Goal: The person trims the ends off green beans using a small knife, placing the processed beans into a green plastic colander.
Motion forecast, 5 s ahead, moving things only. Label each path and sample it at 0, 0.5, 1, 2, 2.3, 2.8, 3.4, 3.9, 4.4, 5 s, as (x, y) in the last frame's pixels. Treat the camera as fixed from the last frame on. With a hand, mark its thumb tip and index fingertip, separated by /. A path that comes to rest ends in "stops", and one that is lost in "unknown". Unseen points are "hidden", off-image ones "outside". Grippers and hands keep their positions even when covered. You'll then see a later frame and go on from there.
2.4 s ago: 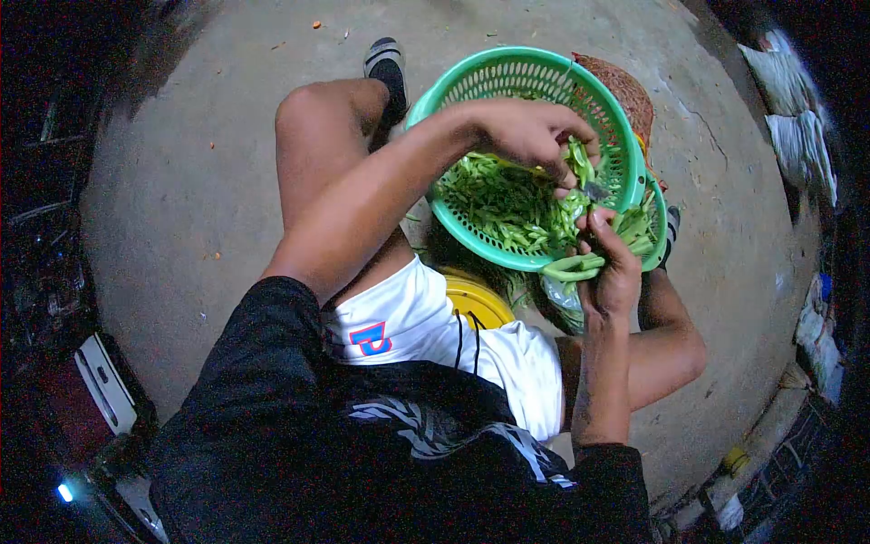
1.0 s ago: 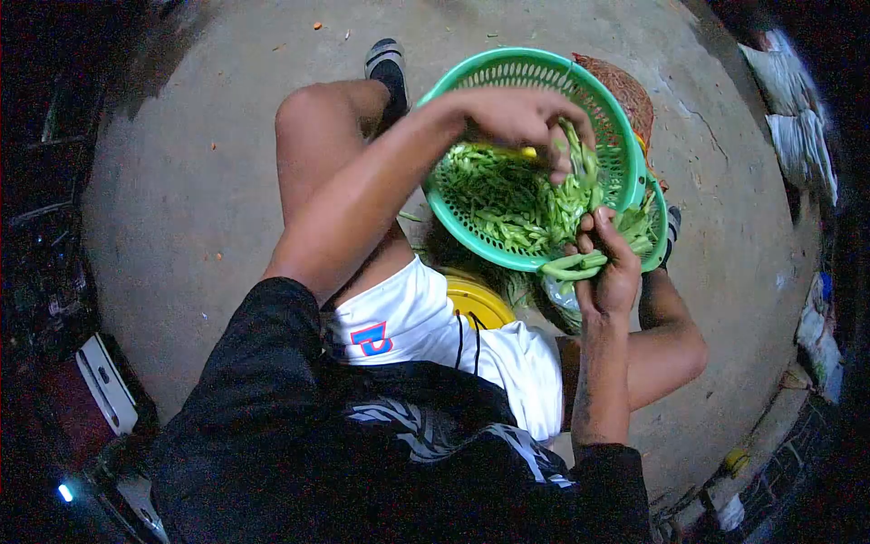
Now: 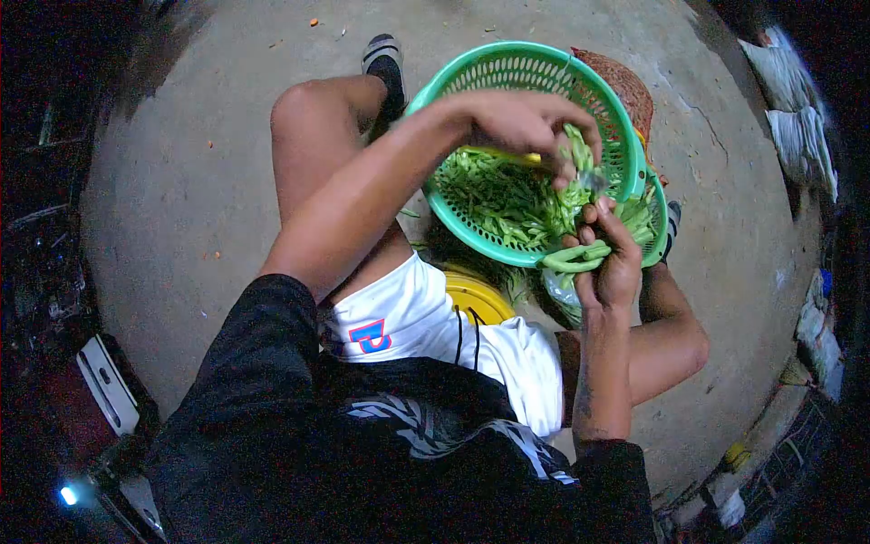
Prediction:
small yellow-handled knife: (585, 177) (583, 169) (581, 135) (583, 162) (588, 172) (573, 136) (587, 185) (577, 138) (591, 194) (588, 187)
left hand: (575, 181)/(593, 170) (569, 173)/(591, 164) (568, 147)/(598, 135) (570, 167)/(588, 158) (569, 175)/(593, 161) (566, 149)/(586, 139) (578, 185)/(597, 174) (568, 144)/(585, 135) (572, 195)/(597, 184) (565, 182)/(590, 179)
right hand: (605, 208)/(599, 202) (581, 215)/(572, 199) (606, 200)/(586, 191) (607, 215)/(606, 207) (609, 211)/(606, 204) (611, 208)/(608, 201) (612, 206)/(609, 201) (612, 206)/(610, 197) (611, 206)/(610, 195) (611, 201)/(602, 189)

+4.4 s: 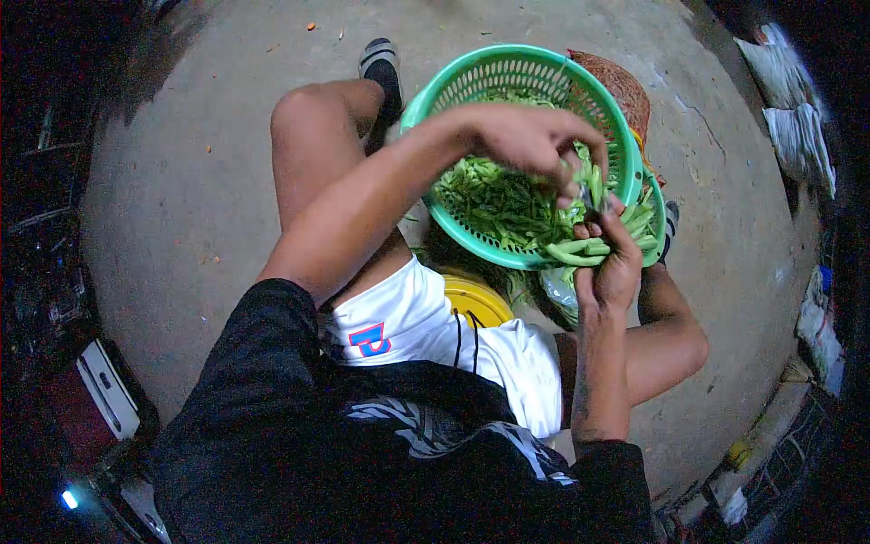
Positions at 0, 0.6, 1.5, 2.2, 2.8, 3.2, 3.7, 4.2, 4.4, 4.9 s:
small yellow-handled knife: (587, 197) (584, 190) (585, 159) (588, 173) (576, 137) (574, 157) (583, 207) (579, 192) (585, 161) (578, 185)
left hand: (569, 199)/(594, 187) (562, 186)/(586, 182) (567, 162)/(585, 148) (572, 170)/(590, 155) (556, 143)/(577, 135) (562, 159)/(583, 150) (565, 202)/(591, 193) (562, 187)/(587, 184) (563, 162)/(586, 156) (555, 181)/(578, 181)
right hand: (608, 208)/(607, 198) (608, 204)/(598, 192) (608, 200)/(598, 193) (598, 205)/(596, 201) (600, 208)/(591, 209) (604, 206)/(593, 206) (603, 208)/(592, 202) (583, 230)/(558, 210) (591, 212)/(565, 186) (591, 217)/(568, 206)

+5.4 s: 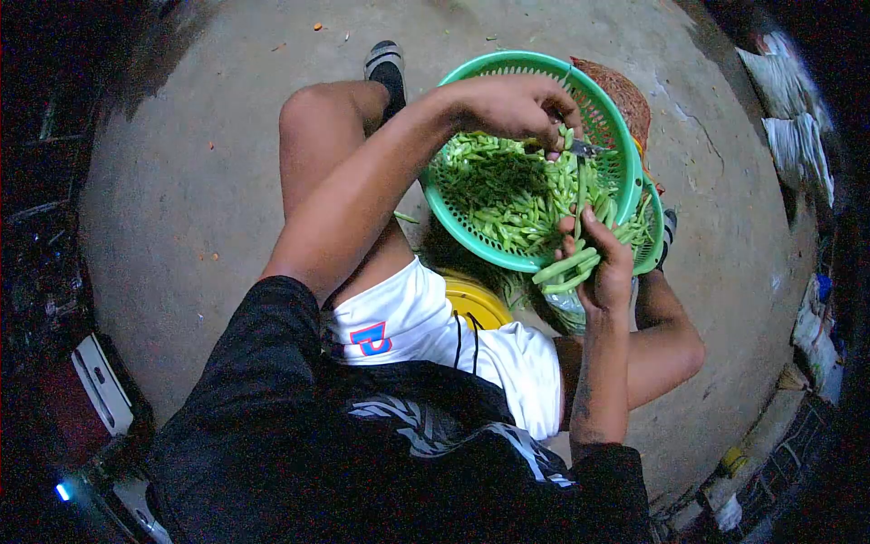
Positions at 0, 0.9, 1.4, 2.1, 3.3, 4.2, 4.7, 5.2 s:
small yellow-handled knife: (578, 147) (579, 156) (583, 179) (586, 184) (589, 192) (588, 166) (587, 189) (584, 178)
bunch of whole green beans: (579, 264) (586, 281) (592, 284) (592, 281) (587, 274) stops
left hand: (558, 150)/(574, 148) (561, 155)/(581, 146) (568, 176)/(589, 163) (571, 187)/(590, 175) (571, 186)/(594, 173) (569, 176)/(592, 165) (571, 183)/(593, 175) (565, 178)/(592, 167)
right hand: (592, 213)/(579, 206) (601, 225)/(587, 220) (609, 231)/(596, 224) (612, 230)/(598, 219) (606, 218)/(594, 213) (606, 219)/(598, 219) (597, 220)/(576, 212) (603, 215)/(578, 208)

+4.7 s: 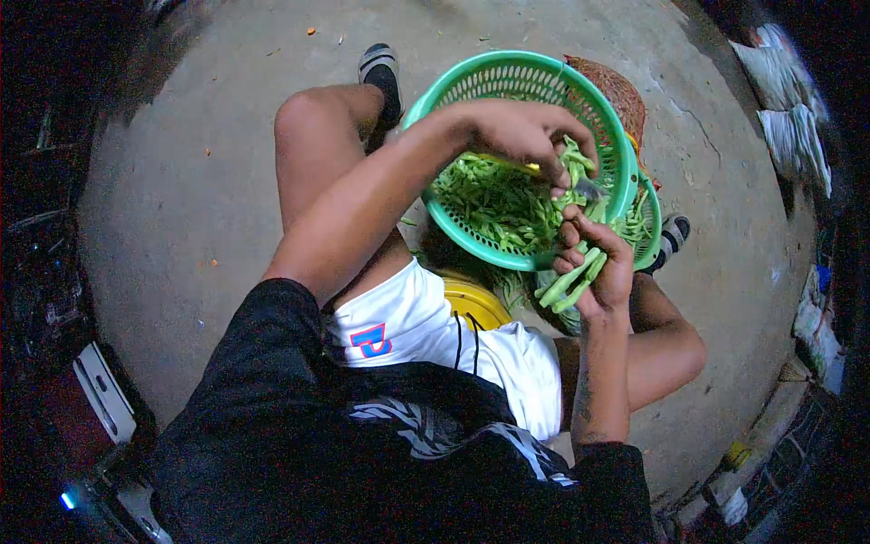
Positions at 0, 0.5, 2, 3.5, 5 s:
small yellow-handled knife: (582, 186) (578, 175) (562, 144) (582, 184) (580, 187)
left hand: (566, 181)/(587, 172) (559, 175)/(586, 164) (551, 149)/(570, 137) (567, 183)/(588, 170) (566, 186)/(590, 175)
right hand: (592, 217)/(572, 210) (599, 212)/(574, 205) (605, 221)/(586, 220) (607, 206)/(590, 206) (601, 212)/(589, 208)

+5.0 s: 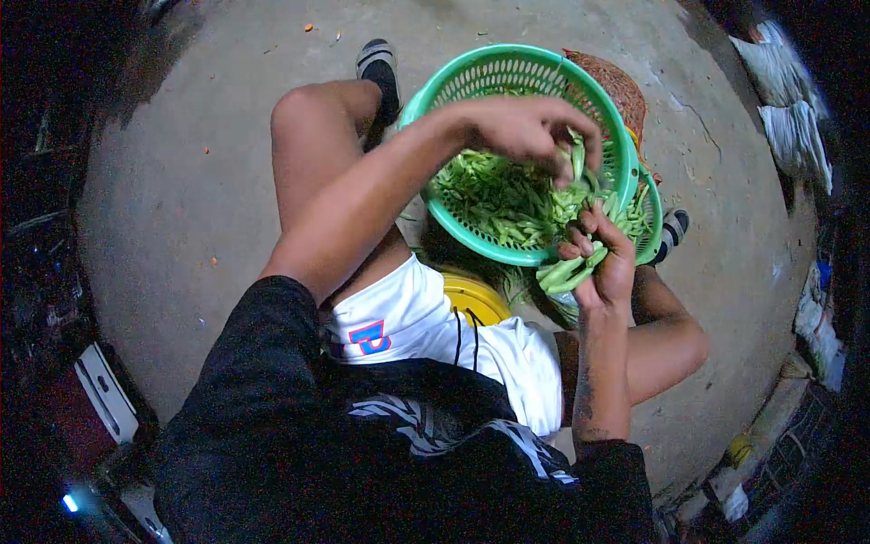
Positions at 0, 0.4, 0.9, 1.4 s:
small yellow-handled knife: (582, 181) (577, 186) (580, 186) (568, 122)
bunch of whole green beans: (582, 265) (575, 258) (569, 253) (580, 261)
left hand: (568, 180)/(592, 169) (561, 179)/(582, 172) (559, 180)/(576, 175) (555, 128)/(563, 124)
right hand: (603, 206)/(591, 203) (578, 223)/(554, 200) (575, 208)/(563, 191) (594, 207)/(585, 203)

